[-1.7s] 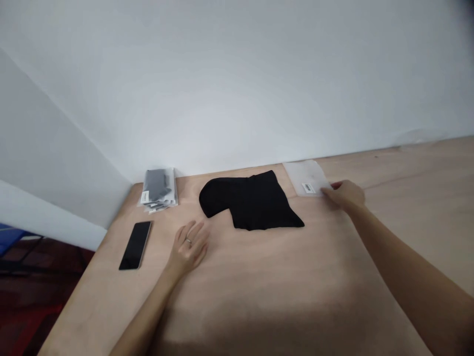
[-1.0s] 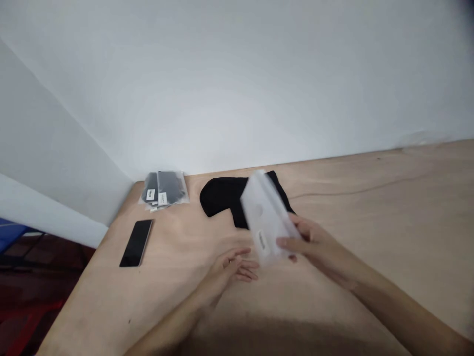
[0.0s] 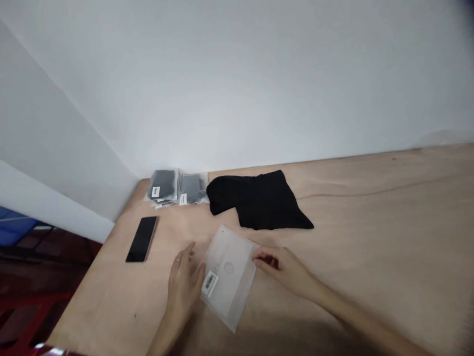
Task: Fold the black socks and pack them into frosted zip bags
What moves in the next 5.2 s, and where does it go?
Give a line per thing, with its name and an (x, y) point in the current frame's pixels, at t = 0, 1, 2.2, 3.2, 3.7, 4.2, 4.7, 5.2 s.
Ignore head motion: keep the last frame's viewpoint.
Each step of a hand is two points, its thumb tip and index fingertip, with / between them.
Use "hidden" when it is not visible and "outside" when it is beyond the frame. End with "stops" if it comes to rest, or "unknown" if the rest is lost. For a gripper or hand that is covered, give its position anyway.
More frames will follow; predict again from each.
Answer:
frosted zip bag with barcode label: (229, 277) (180, 262) (165, 264) stops
black sock-like fabric piece: (259, 201) (264, 203) (294, 280) (294, 300) (288, 306) (291, 293) (287, 283) (285, 284)
left hand: (199, 263)/(195, 245) (211, 256)/(219, 236) (254, 299)/(263, 306) (203, 284)/(214, 273) outside/(258, 292) (239, 293)/(249, 295) (240, 262)/(241, 262) (245, 272)/(242, 256)
right hand: (252, 258)/(252, 267) (308, 236)/(299, 238) (345, 315)/(345, 313) (358, 321)/(338, 305) (330, 345)/(308, 293) outside/(315, 326) (338, 282)/(328, 289) (335, 282)/(332, 270)

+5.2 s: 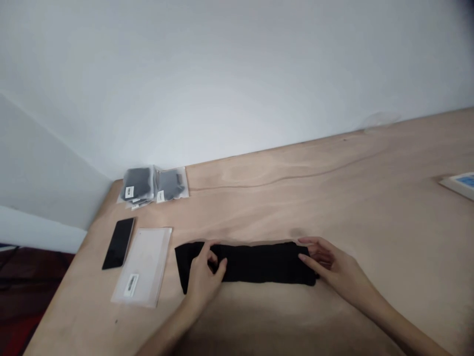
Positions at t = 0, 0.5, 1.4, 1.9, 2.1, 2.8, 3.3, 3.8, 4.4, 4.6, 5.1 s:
frosted zip bag with barcode label: (143, 266) (143, 266) (143, 266) (142, 264) (142, 264) (180, 249) (191, 248) (198, 250) (202, 257) (200, 258) (196, 257)
black sock-like fabric piece: (250, 264) (248, 263) (255, 264) (252, 265) (253, 265) (252, 243) (252, 238) (249, 242) (245, 241) (243, 245) (239, 245)
left hand: (224, 259)/(221, 245) (254, 305)/(254, 266) (171, 263)/(166, 249) (160, 266)/(160, 259) (156, 266)/(159, 263) (197, 254)/(197, 260) (211, 250)/(211, 260) (215, 247)/(217, 259) (221, 258)/(223, 265) (221, 259)/(222, 264) (216, 256)/(222, 255)
right hand: (299, 254)/(297, 244) (292, 252)/(300, 254) (265, 278)/(251, 261) (259, 269)/(244, 243) (255, 256)/(244, 239) (265, 238)/(272, 254) (253, 259)/(232, 251) (238, 265)/(222, 251) (230, 271)/(219, 260) (226, 283)/(217, 270) (219, 280)/(210, 272)

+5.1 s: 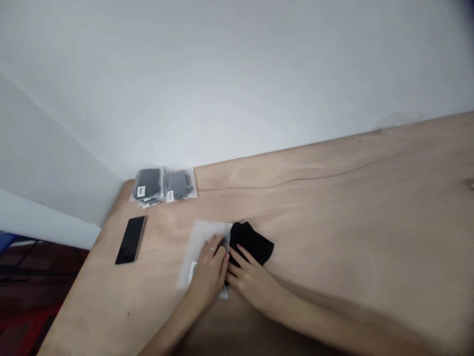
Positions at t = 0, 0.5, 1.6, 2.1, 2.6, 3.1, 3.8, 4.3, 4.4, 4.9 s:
frosted zip bag with barcode label: (205, 256) (205, 259) (211, 254) (211, 252) (209, 253) (217, 274) (215, 272) (220, 272) stops
black sock-like fabric piece: (247, 246) (240, 252) (232, 255) (211, 246) (210, 247) (215, 273) stops
left hand: (225, 256)/(230, 256) (227, 262)/(227, 237) (226, 260)/(231, 237) (226, 262)/(237, 239) (225, 252)/(226, 228) (230, 232)/(235, 232) (183, 215)/(183, 216) (143, 232)/(128, 236) (143, 232)/(129, 236) (126, 229)/(124, 234)
right hand: (227, 280)/(218, 272) (246, 276)/(231, 254) (252, 319)/(232, 282) (225, 303)/(216, 268) (246, 235)/(243, 236) (231, 227)/(234, 228) (247, 287)/(243, 273) (247, 273)/(244, 265) (247, 272)/(243, 264) (247, 272)/(242, 261)

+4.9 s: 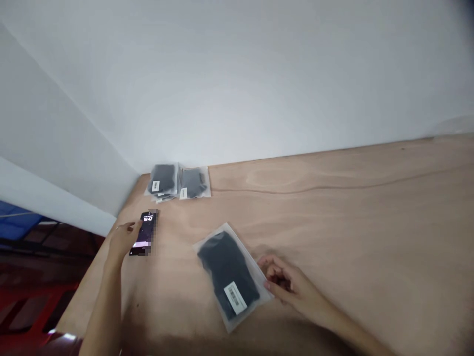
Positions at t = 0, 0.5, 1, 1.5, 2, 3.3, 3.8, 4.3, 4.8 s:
frosted zip bag with barcode label: (232, 276) (232, 276) (232, 276) (232, 276) (241, 260) hidden (266, 185) stops
black sock-like fabric piece: (228, 274) (228, 274) (228, 274) (228, 272) (238, 260) hidden (265, 185) stops
left hand: (140, 220)/(137, 225) (156, 226)/(141, 222) (156, 224)/(142, 222) (156, 224)/(142, 221) (155, 219)/(138, 210) (195, 192)/(194, 186) (191, 192)/(190, 187) (185, 190)/(184, 186) (187, 188)/(186, 185)
right hand: (262, 280)/(256, 267) (262, 280)/(255, 267) (262, 280)/(255, 268) (261, 280)/(255, 268) (263, 250)/(261, 257) unknown

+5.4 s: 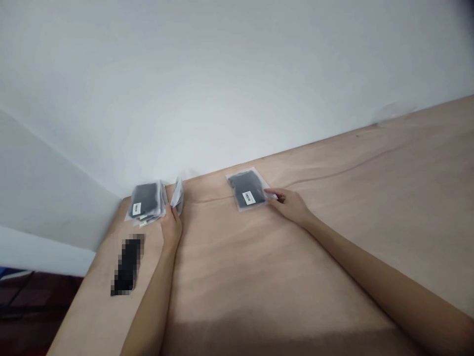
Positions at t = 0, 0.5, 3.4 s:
frosted bag of gray socks: (177, 197) (180, 194) (259, 179)
stack of bagged black socks: (146, 202) (146, 202) (163, 200)
left hand: (174, 207)/(175, 205) (177, 208)/(178, 204) (162, 200)/(160, 199)

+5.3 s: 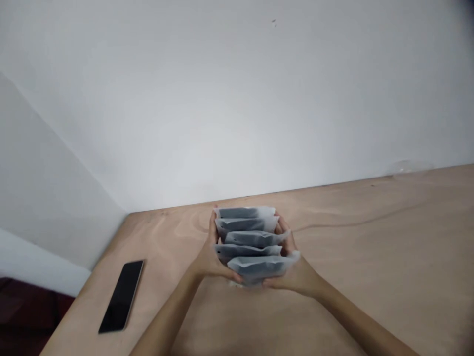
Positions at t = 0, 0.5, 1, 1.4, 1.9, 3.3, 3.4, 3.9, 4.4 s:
frosted zip bag with barcode label: (250, 251) (252, 247) (250, 230) hidden hidden (342, 235) stops
frosted bag of gray socks: (259, 269) (257, 269) (256, 261) (289, 224) (296, 200) (244, 298) (245, 319) outside outside
stack of bagged black socks: (248, 226) (247, 225) (246, 216) (258, 216) (278, 209) (293, 229) stops
right hand: (261, 285)/(260, 218) (258, 285)/(247, 253) (252, 266)/(254, 228) (278, 220)/(273, 212) (300, 198)/(300, 198) (266, 317)/(268, 329) (271, 306)/(276, 326) (268, 300)/(278, 316) (262, 309)/(272, 318)

